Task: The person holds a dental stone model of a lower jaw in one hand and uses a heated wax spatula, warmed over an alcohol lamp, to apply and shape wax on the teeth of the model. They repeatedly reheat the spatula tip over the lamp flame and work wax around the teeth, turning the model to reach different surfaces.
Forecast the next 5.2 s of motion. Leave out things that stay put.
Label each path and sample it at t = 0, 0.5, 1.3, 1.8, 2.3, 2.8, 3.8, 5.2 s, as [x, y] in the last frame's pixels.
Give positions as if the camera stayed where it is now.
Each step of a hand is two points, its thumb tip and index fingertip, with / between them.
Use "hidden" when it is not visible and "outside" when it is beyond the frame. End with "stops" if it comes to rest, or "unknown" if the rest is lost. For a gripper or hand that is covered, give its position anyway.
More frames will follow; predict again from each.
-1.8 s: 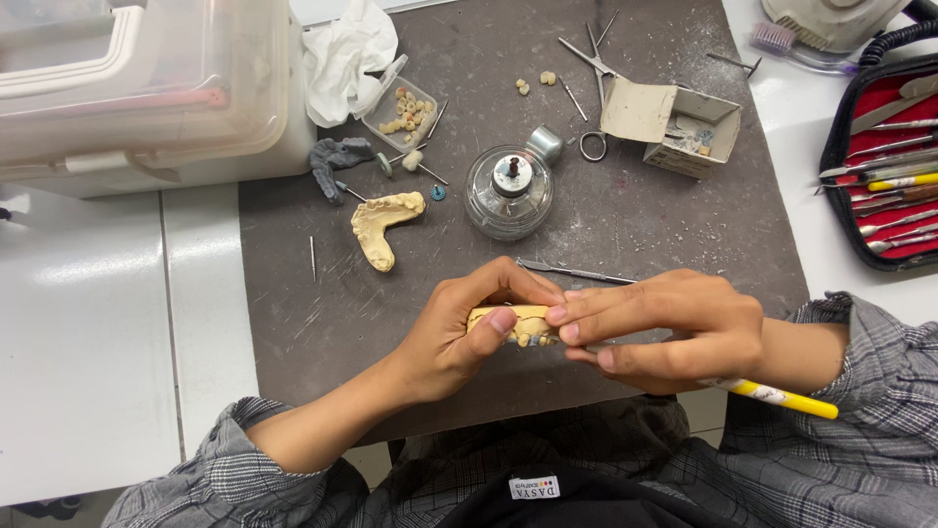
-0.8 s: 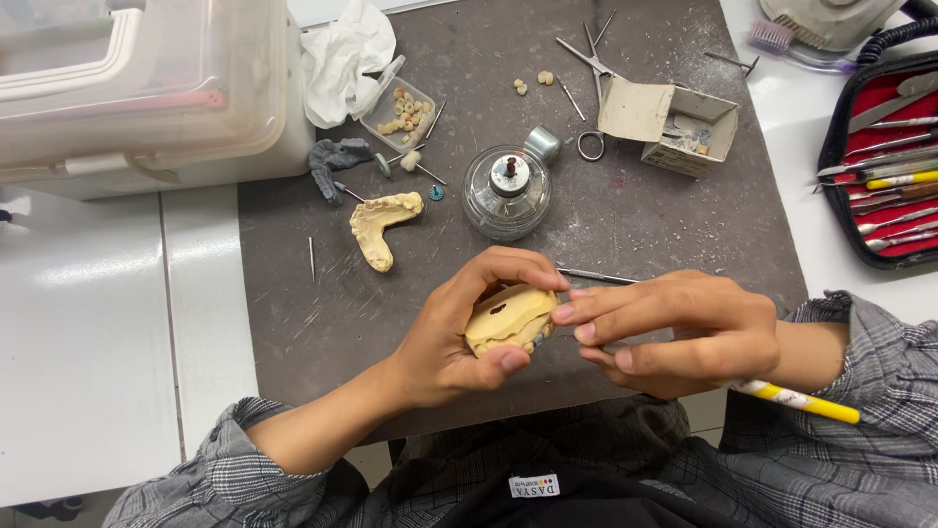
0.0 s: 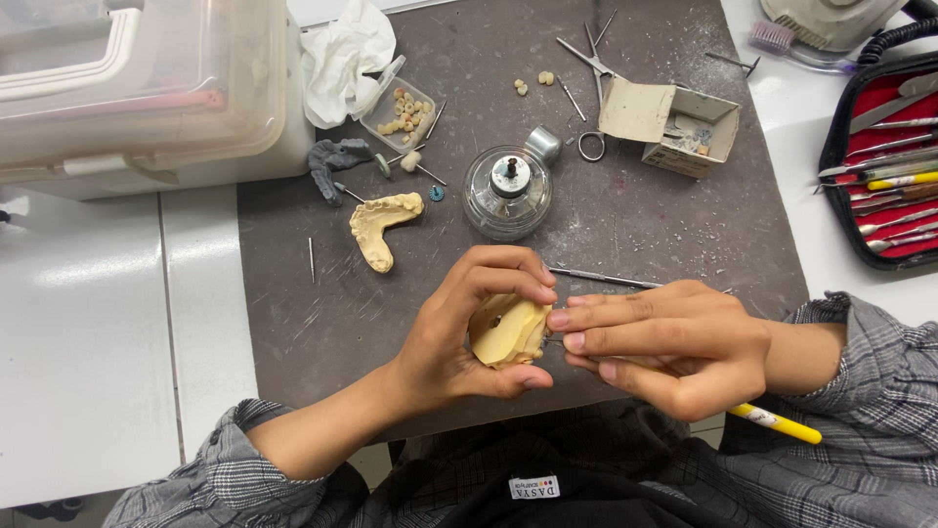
yellow dental stone model with blue wax teeth: [509, 330] [509, 328] [513, 321] [508, 313] [489, 308] [481, 291] [488, 293] [499, 279]
yellow-handled craft knife: [737, 408] [712, 408] [719, 394] [698, 367] [734, 183] [636, 210] [626, 200] [626, 200]
long metal wax spatula: [616, 280] [616, 280] [616, 280] [616, 280] [616, 280] [616, 280] [635, 211] [666, 150]
left hand: [553, 389]/[535, 290] [558, 395]/[528, 298] [551, 386]/[517, 293] [538, 370]/[501, 291] [540, 377]/[462, 306] [453, 284]/[468, 245] [484, 262]/[503, 239] [424, 255]/[526, 241]
right hand: [605, 366]/[580, 343] [601, 353]/[585, 335] [603, 361]/[585, 333] [593, 322]/[611, 314] [613, 249]/[631, 222] [669, 231]/[708, 207] [650, 232]/[648, 210] [667, 194]/[659, 137]

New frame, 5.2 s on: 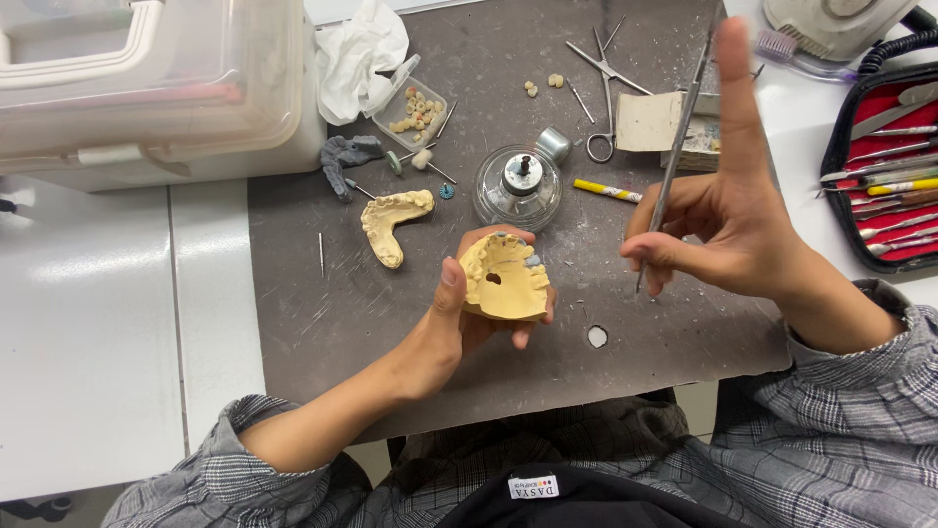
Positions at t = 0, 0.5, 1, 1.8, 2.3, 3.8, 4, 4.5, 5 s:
yellow dental stone model with blue wax teeth: [504, 279] [505, 284] [523, 297] [536, 322] [539, 322] [544, 331] [544, 329] [537, 322] [538, 316]
long metal wax spatula: [676, 151] [753, 156] [759, 175] [760, 282] [760, 308] [762, 303] [763, 322] [761, 374] [756, 321]
left hand: [433, 252]/[530, 242] [462, 290]/[522, 245] [517, 333]/[531, 250] [546, 391]/[549, 272] [554, 392]/[548, 272] [562, 418]/[548, 279] [560, 416]/[547, 278] [542, 389]/[548, 273] [549, 383]/[546, 268]
right hand: [671, 197]/[664, 142] [725, 178]/[676, 192] [635, 257]/[634, 241] [624, 326]/[647, 288] [618, 330]/[642, 292] [619, 335]/[644, 299] [617, 337]/[649, 302] [615, 337]/[627, 312] [610, 334]/[641, 296]

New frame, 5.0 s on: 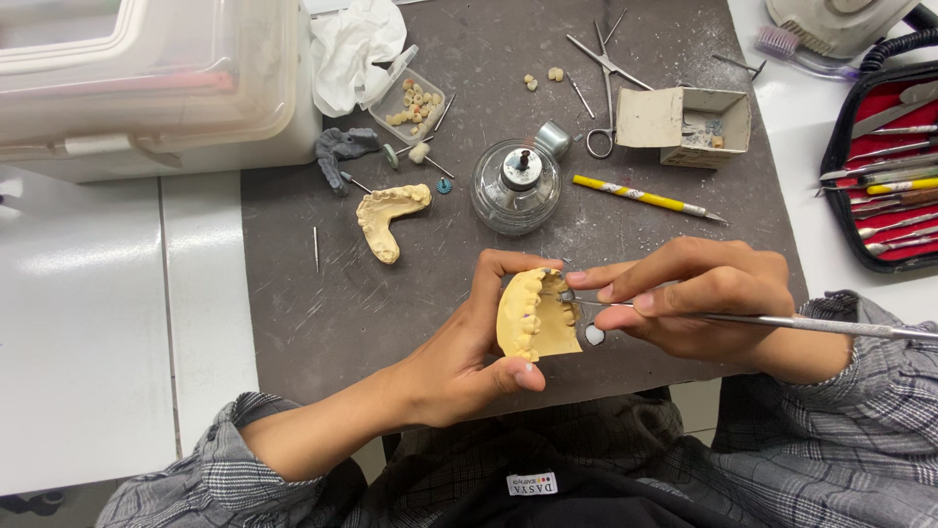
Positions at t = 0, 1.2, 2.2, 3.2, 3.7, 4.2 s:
long metal wax spatula: [755, 320] [747, 347] [743, 357] [746, 315] [734, 331] [735, 334]
left hand: [545, 380]/[543, 264] [549, 394]/[533, 270] [557, 415]/[528, 269] [517, 382]/[548, 269] [537, 398]/[545, 274] [540, 388]/[540, 279]
right hand: [607, 331]/[639, 293] [601, 330]/[628, 306] [593, 328]/[624, 315] [606, 315]/[636, 306] [594, 329]/[621, 322] [588, 332]/[610, 324]

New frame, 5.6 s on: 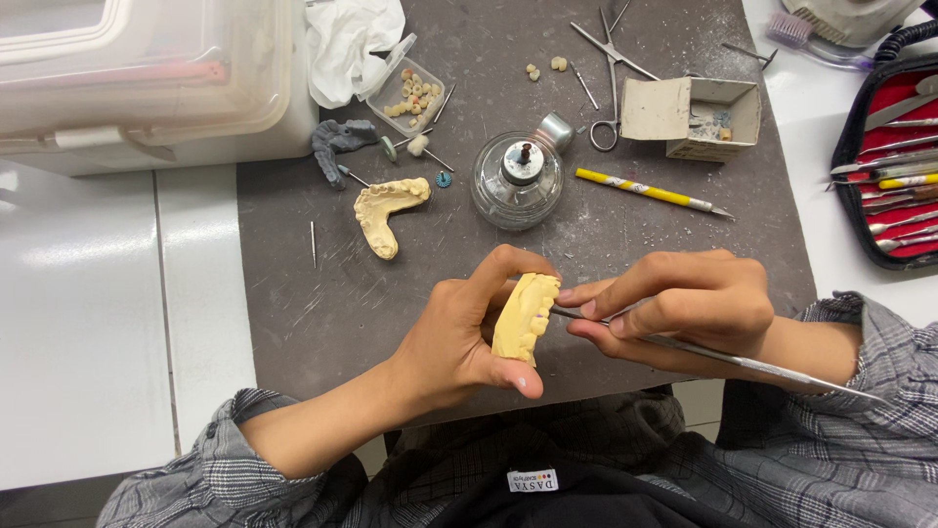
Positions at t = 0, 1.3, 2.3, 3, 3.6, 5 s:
long metal wax spatula: [718, 355] [725, 353] [719, 361] [716, 373] stops
left hand: [535, 398]/[540, 278] [516, 386]/[539, 279] [534, 400]/[537, 283] [496, 381]/[547, 284] [519, 400]/[541, 285] [524, 406]/[536, 280]
right hand: [582, 332]/[614, 327] [593, 334]/[619, 326] [585, 340]/[616, 335] [590, 342]/[624, 344] stops

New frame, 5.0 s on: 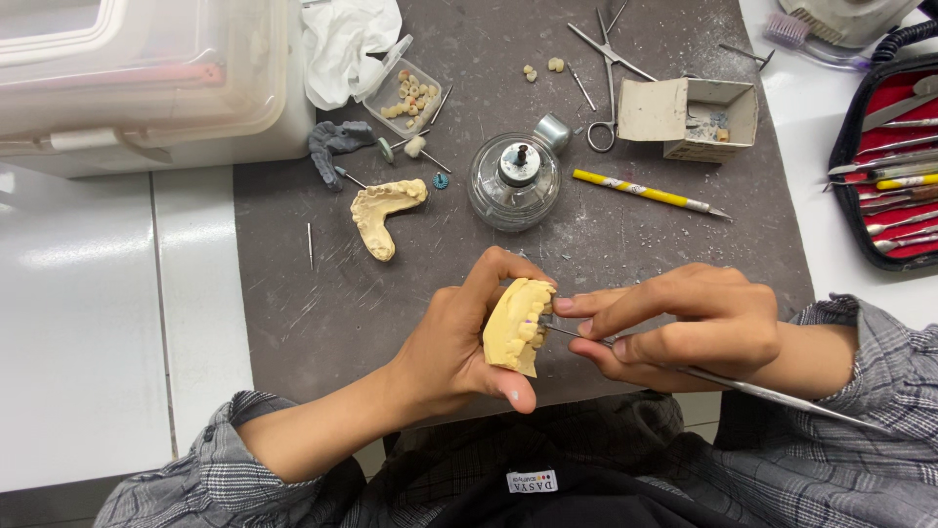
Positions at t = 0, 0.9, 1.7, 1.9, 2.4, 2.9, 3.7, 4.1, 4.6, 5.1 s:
long metal wax spatula: [717, 378] [708, 379] [698, 380] [693, 382] [703, 377] [729, 364] [700, 377] [713, 372] [708, 377] [713, 369]
left hand: [522, 407]/[534, 281] [537, 419]/[532, 283] [554, 432]/[528, 279] [555, 430]/[527, 280] [557, 427]/[521, 286] [540, 401]/[532, 273] [537, 410]/[532, 279] [522, 400]/[544, 282] stops

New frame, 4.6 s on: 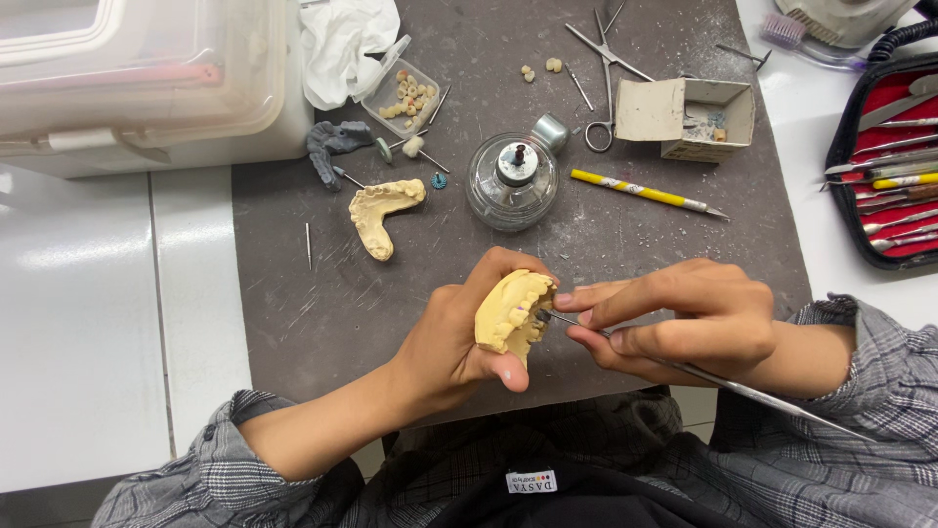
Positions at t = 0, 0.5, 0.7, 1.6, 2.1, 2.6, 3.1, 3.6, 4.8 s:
yellow dental stone model with blue wax teeth: [513, 314] [510, 317] [514, 316] [507, 315] [511, 317] [510, 321] [507, 329] [509, 338] [502, 313]
long metal wax spatula: [706, 375] [711, 368] [703, 373] [720, 378] [704, 377] [706, 374] [704, 377] [708, 377] [727, 355]
left hand: [519, 388]/[539, 278] [518, 394]/[541, 281] [532, 392]/[538, 280] [487, 360]/[551, 289] [515, 392]/[542, 282] [522, 401]/[533, 278] [538, 423]/[529, 276] [545, 431]/[535, 283] [498, 368]/[545, 281]
right hand: [579, 332]/[618, 336] [583, 337]/[619, 335] [576, 335]/[613, 337] [595, 341]/[626, 345] [581, 338]/[617, 341] [578, 342]/[612, 338] [584, 345]/[612, 342] [588, 348]/[614, 345] [604, 330]/[644, 331]

